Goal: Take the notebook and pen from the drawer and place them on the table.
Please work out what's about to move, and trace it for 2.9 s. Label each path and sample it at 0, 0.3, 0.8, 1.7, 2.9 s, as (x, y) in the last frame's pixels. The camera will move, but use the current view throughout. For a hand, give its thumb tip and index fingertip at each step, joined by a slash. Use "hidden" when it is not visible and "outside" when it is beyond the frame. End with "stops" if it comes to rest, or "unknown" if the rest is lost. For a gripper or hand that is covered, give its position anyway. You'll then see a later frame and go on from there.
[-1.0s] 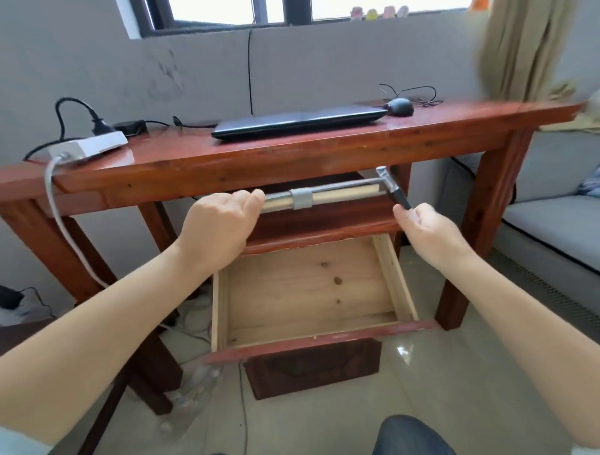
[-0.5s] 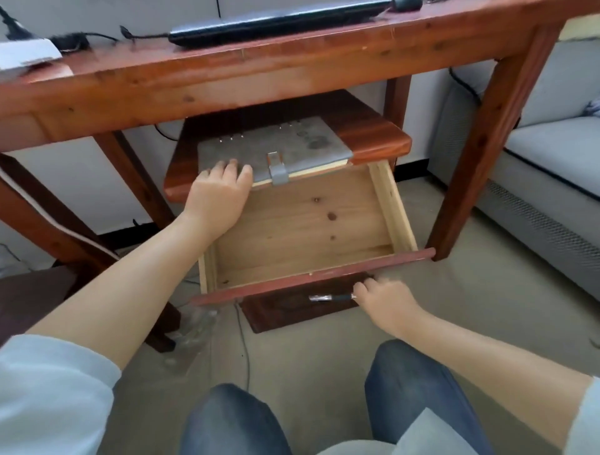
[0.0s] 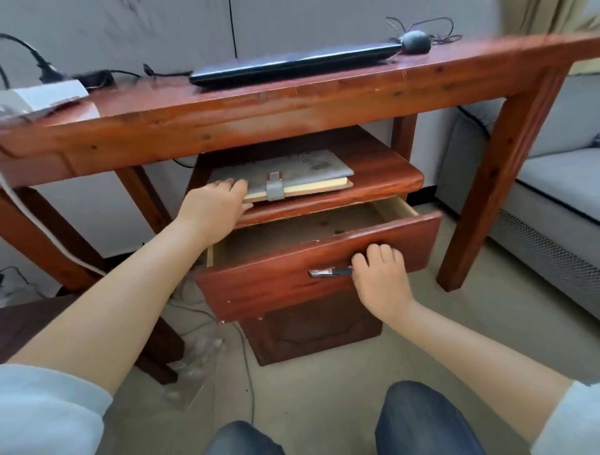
gray notebook with clasp: (279, 175) (281, 172) (282, 173) outside (116, 70)
black pen: (339, 272) (322, 255) (315, 240) (272, 33) (220, 38)
wooden drawer with red-brown front: (317, 249) (313, 239) (309, 234) (259, 100) hidden
left hand: (249, 196)/(240, 171) (254, 192)/(246, 168) (253, 194)/(245, 173) outside (160, 67)/(143, 83)
right hand: (358, 266)/(364, 275) (344, 271)/(346, 262) (334, 264)/(338, 250) (277, 49)/(286, 49) (215, 39)/(226, 47)

